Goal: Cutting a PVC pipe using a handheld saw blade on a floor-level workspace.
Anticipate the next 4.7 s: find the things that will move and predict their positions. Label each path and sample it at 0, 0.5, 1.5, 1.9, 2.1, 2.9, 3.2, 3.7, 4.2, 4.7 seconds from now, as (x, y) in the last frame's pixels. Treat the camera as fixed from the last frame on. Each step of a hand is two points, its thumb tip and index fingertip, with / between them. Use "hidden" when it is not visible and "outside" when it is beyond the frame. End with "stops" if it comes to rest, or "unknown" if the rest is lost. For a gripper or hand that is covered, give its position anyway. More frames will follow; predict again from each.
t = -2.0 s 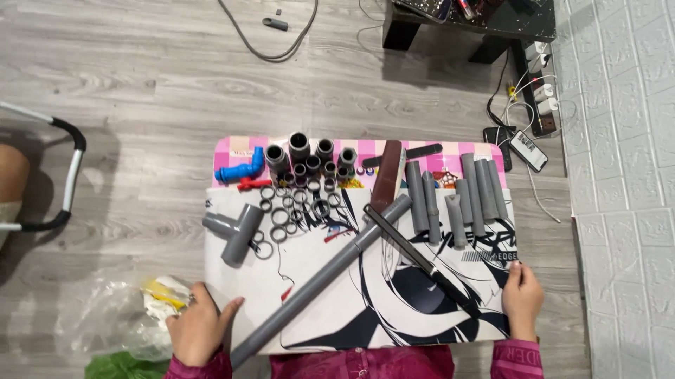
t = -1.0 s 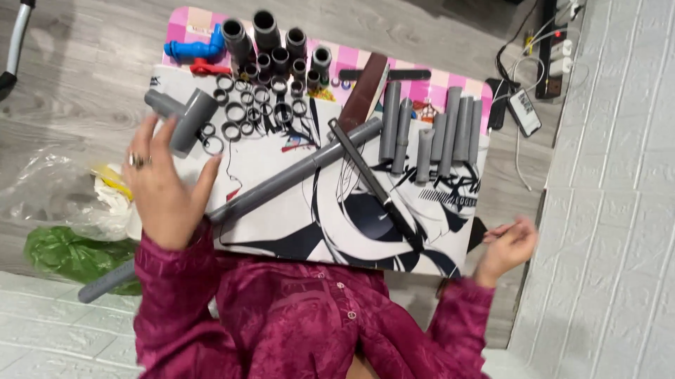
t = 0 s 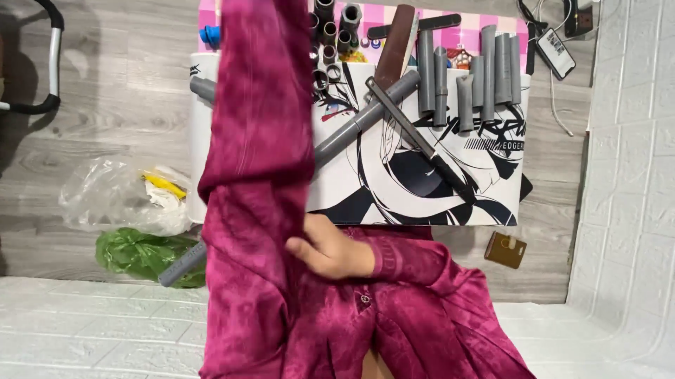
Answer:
long grey PVC pipe: (316, 158) (290, 170) (271, 166) (270, 167) (271, 167) (271, 169) (270, 171) (271, 171) (275, 168) (277, 168)
black-handled hacksaw: (421, 140) (420, 133) (394, 163) (381, 160) (374, 164) (367, 167) (375, 178) (367, 173) (362, 162) (368, 175)
left hand: (341, 15)/(357, 8) (341, 145)/(331, 123) (336, 150)/(316, 141) (334, 151)/(319, 138) stops
right hand: (297, 241)/(288, 233) (427, 181)/(452, 160) (411, 216)/(419, 198) (402, 216)/(408, 202) (395, 222)/(398, 206) (392, 227)/(393, 209) (403, 241)/(405, 222) (391, 231)/(393, 214) (387, 223)/(388, 207) (393, 231)/(393, 212)

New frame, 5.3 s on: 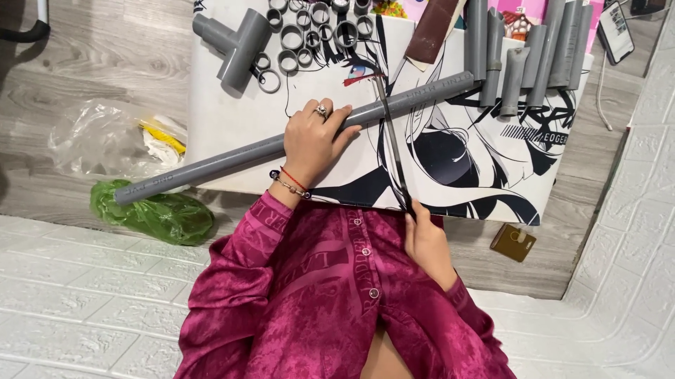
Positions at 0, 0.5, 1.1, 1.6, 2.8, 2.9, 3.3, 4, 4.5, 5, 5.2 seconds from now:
long grey PVC pipe: (294, 140) (291, 142) (285, 143) (278, 144) (287, 147) (287, 150) (286, 149) (289, 149) (284, 149) (286, 151) (288, 153)
black-handled hacksaw: (397, 158) (394, 151) (398, 162) (393, 167) (395, 163) (403, 166) (416, 171) (532, 223) (413, 144) (400, 141) (394, 130)
right hand: (407, 218)/(411, 200) (406, 213)/(409, 197) (412, 226)/(417, 208) (408, 227)/(411, 211) (411, 223)/(414, 208) (420, 225)/(422, 210) (443, 231)/(446, 210) (537, 246)/(543, 209) (421, 201)/(426, 198) (411, 202)/(413, 196) (405, 193)/(406, 189)

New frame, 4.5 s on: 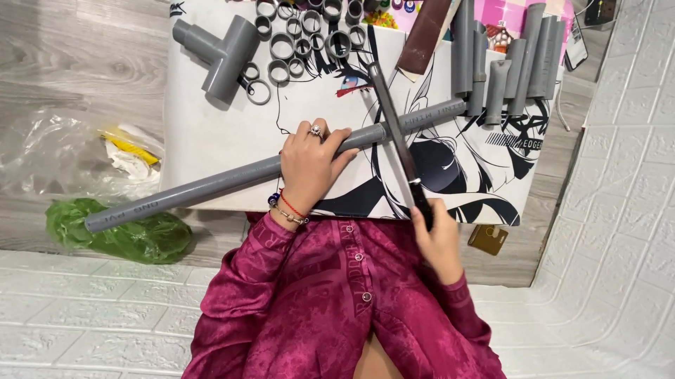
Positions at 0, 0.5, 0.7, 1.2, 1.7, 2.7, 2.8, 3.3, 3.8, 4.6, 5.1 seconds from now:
long grey PVC pipe: (276, 165) (279, 166) (282, 169) (282, 168) (295, 180) (293, 181) (294, 184) (287, 180) (293, 181) (295, 176) (296, 176)
black-handled hacksaw: (404, 153) (392, 150) (385, 140) (390, 158) (398, 144) (401, 165) (396, 147) (397, 149) (403, 168) (399, 157) (400, 172)
left hand: (358, 149)/(346, 134) (359, 149)/(346, 134) (359, 148)/(347, 133) (355, 144)/(343, 129) (372, 167)/(361, 151) stops
right hand: (413, 209)/(417, 206) (405, 211)/(405, 204) (399, 202)/(398, 198) (402, 217)/(405, 211) (404, 206)/(409, 202) (404, 221)/(413, 217) (401, 213)/(408, 210) (399, 213)/(406, 207) (404, 225)/(410, 219) (400, 223)/(405, 218) (400, 231)/(406, 223)

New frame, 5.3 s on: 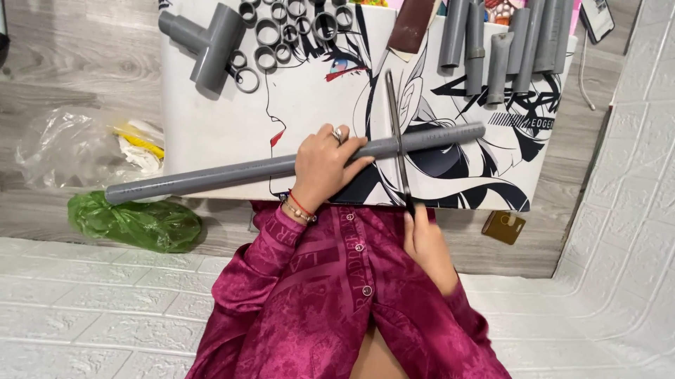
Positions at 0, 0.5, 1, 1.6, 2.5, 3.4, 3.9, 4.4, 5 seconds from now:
long grey PVC pipe: (295, 163) (302, 162) (307, 157) (281, 168) (272, 163) (284, 172) stops
black-handled hacksaw: (402, 160) (394, 143) (398, 161) (382, 172) (380, 166) (389, 157) (384, 138) (385, 145) (400, 147)
left hand: (372, 157)/(363, 143) (373, 156)/(364, 142) (372, 149)/(361, 135) (339, 149)/(328, 136) (341, 148)/(330, 135) (359, 161)/(349, 147) stops
right hand: (406, 215)/(411, 207) (398, 207)/(405, 203) (403, 218)/(406, 212) (409, 224)/(411, 220) (398, 217)/(402, 211) (397, 210)/(405, 207) (391, 203)/(396, 200) (393, 208)/(401, 202) (410, 215)/(407, 212)

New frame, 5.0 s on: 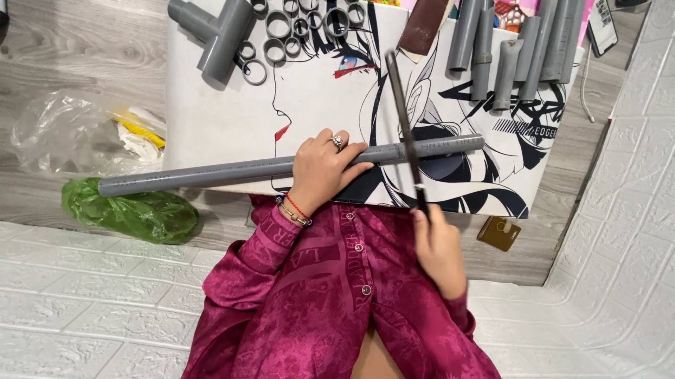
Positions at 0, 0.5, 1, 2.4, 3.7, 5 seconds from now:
black-handled hacksaw: (409, 145) (405, 145) (410, 145) (403, 128) (403, 128) (435, 170)
left hand: (371, 162)/(361, 146) (372, 150)/(365, 132) stops
right hand: (417, 214)/(413, 212) (415, 210)/(423, 192) (416, 216)/(423, 201) (410, 205)/(413, 185) (407, 209)/(410, 189) (458, 247)/(456, 227)

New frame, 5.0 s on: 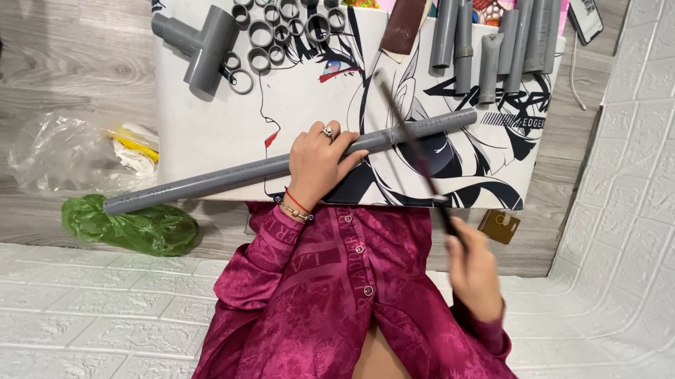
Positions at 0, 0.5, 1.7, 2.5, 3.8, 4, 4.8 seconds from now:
long grey PVC pipe: (291, 163) (288, 164) (290, 166) (293, 166) (275, 146) (269, 139) (276, 146)
black-handled hacksaw: (424, 166) (404, 147) (395, 152) (396, 160) (381, 130) (382, 151) (386, 147)
left hand: (365, 150)/(353, 136) (365, 151)/(353, 137) (366, 149)/(354, 137) (368, 151)/(357, 138) (354, 135)/(343, 121) (352, 128)/(339, 115) (359, 144)/(347, 130)
right hand: (451, 242)/(448, 222) (420, 213)/(424, 195) (404, 220)/(403, 196) (404, 226)/(406, 202) (389, 199)/(392, 184) (390, 214)/(393, 196) (388, 215)/(391, 194)

